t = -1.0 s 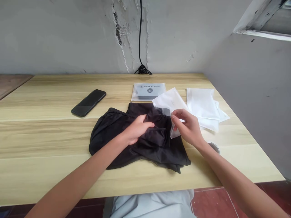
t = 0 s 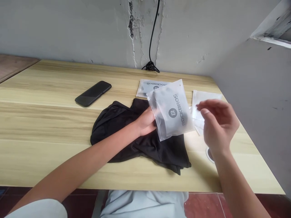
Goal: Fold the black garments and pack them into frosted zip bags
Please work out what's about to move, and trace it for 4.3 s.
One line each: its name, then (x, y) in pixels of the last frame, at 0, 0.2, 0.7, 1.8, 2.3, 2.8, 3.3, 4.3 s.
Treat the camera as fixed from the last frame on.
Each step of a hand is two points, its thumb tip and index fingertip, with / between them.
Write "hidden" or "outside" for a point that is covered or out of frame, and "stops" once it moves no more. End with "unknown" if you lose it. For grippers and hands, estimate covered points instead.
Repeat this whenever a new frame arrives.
frosted ROCKBROS zip bag: (171, 110) (171, 111) (172, 113) (165, 150) (181, 126) (170, 122) (169, 122) (162, 106)
left hand: (170, 106)/(170, 107) (174, 106)/(177, 109) (170, 103)/(167, 108) (172, 119)/(169, 124) (153, 116)/(148, 118) (177, 129)/(178, 112) (177, 130)/(177, 114) (172, 130)/(174, 127)
right hand: (194, 111)/(198, 106) (181, 116)/(177, 110) (175, 120)/(172, 115) (179, 118)/(180, 123) (203, 105)/(205, 112) (182, 110)/(182, 109) (178, 113)/(181, 108) (179, 109)/(179, 105)

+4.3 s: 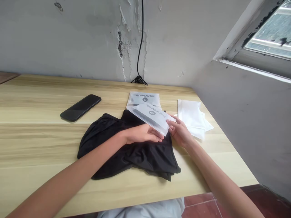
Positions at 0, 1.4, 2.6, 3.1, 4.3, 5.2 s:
frosted ROCKBROS zip bag: (152, 117) (146, 100) stops
black fabric balaclava: (130, 148) (135, 147) (135, 153) (131, 154) (130, 149) (145, 146)
left hand: (162, 139)/(164, 135) (144, 129)/(144, 119) (121, 149)/(129, 150) (103, 183)/(110, 177) (89, 145)/(85, 150) (150, 156)/(151, 143)
right hand: (167, 119)/(168, 115) (167, 129)/(163, 122) (177, 151)/(168, 149) (188, 170)/(182, 167) (152, 141)/(149, 129) (163, 132)/(159, 129)

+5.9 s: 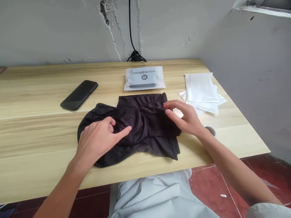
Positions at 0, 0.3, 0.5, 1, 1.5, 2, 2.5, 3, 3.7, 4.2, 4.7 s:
black fabric balaclava: (145, 121) (145, 121) (147, 120) (132, 116) (148, 123) (146, 120) (150, 117) (151, 117) (151, 118) (150, 112) (143, 111)
frosted ROCKBROS zip bag: (201, 88) (201, 88) (201, 88) (201, 88) (201, 88) (190, 91) (182, 92) (167, 91) (164, 97) (154, 105) (151, 104)
left hand: (128, 127)/(114, 127) (129, 124)/(117, 125) (135, 123)/(125, 118) (113, 114)/(109, 100) (154, 127)/(156, 111) (138, 111)/(126, 119) (150, 114)/(143, 108) (151, 122)/(151, 112) (150, 117)/(147, 115) (153, 116)/(150, 114) (144, 106)/(143, 104)
right hand: (167, 111)/(163, 109) (167, 113)/(162, 112) (168, 112)/(164, 111) (169, 111)/(165, 111) (174, 106)/(170, 106) (183, 98)/(184, 94) (177, 103)/(178, 102) (170, 108)/(168, 111) (164, 114)/(162, 115) (152, 130)/(149, 132) (169, 105)/(170, 88)

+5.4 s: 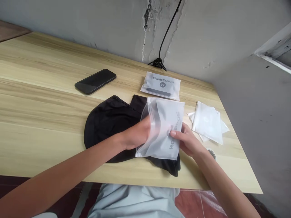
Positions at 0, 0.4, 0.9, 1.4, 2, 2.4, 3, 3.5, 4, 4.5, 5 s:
black fabric balaclava: (160, 128) (163, 124) (152, 150) (152, 156) (178, 130) hidden hidden hidden hidden hidden hidden
frosted ROCKBROS zip bag: (162, 128) (166, 123) (157, 153) (155, 159) (180, 133) (162, 120) (158, 120) (161, 112) (164, 79) stops
black fabric balaclava: (121, 124) (121, 124) (121, 124) (121, 124) (121, 124) (121, 124) (121, 124) (121, 124) (121, 124) (143, 133) (141, 134)
left hand: (171, 122)/(172, 120) (158, 103)/(155, 93) (170, 118)/(169, 118) (170, 123)/(167, 130) (156, 122)/(150, 129) (166, 127)/(170, 111) (165, 141)/(170, 119) (160, 96)/(156, 97) (164, 88)/(165, 89) (167, 93)/(167, 98) (150, 107)/(150, 105)
right hand: (168, 133)/(164, 125) (169, 124)/(170, 118) (181, 122)/(178, 127) (168, 126)/(170, 139) (197, 109)/(200, 121) (178, 115)/(173, 115) (168, 124)/(168, 114) (176, 122)/(174, 109) (163, 132)/(162, 121) (178, 118)/(178, 110) (173, 128)/(175, 111)

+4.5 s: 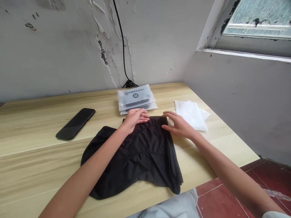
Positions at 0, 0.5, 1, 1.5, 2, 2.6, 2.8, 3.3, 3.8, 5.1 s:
black fabric balaclava: (136, 154) (134, 159) (133, 158) (134, 159) (138, 156) (141, 151) (141, 153) (139, 157) (132, 150) (143, 145)
left hand: (145, 109)/(146, 113) (134, 127)/(135, 124) (126, 125)/(126, 125) (123, 128)/(125, 124) (127, 150)/(133, 151) (122, 197)/(131, 180) (114, 198)/(124, 189) (129, 154)/(130, 142) (104, 152)/(100, 144) (129, 147)/(119, 155)
right hand: (162, 126)/(160, 119) (161, 137)/(157, 121) (159, 118)/(157, 110) (161, 116)/(159, 114) (173, 128)/(172, 130) (193, 174)/(182, 160) (194, 166)/(189, 165) (171, 132)/(168, 126) (153, 147)/(149, 130) (167, 125)/(160, 123)

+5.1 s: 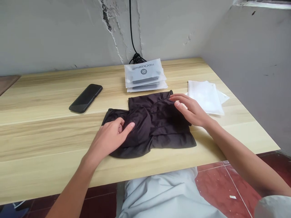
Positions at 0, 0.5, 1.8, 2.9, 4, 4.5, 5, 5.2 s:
black fabric balaclava: (148, 121) (133, 115) (154, 116) (158, 118) (161, 125) (154, 122) (145, 118) (142, 116)
frosted ROCKBROS zip bag: (205, 97) (205, 97) (197, 103) (176, 97) (168, 109) (155, 104) (148, 109) (142, 114)
left hand: (133, 123)/(124, 129) (132, 105)/(125, 107) (146, 112)/(138, 108) (155, 115)/(155, 110) (165, 120)/(165, 118) unknown
right hand: (175, 103)/(167, 102) (180, 98)/(172, 99) (186, 100)/(185, 97) (173, 104)/(173, 107) (159, 121)/(160, 123) (174, 102)/(174, 96) (156, 127)/(160, 130) (154, 137)/(155, 138)

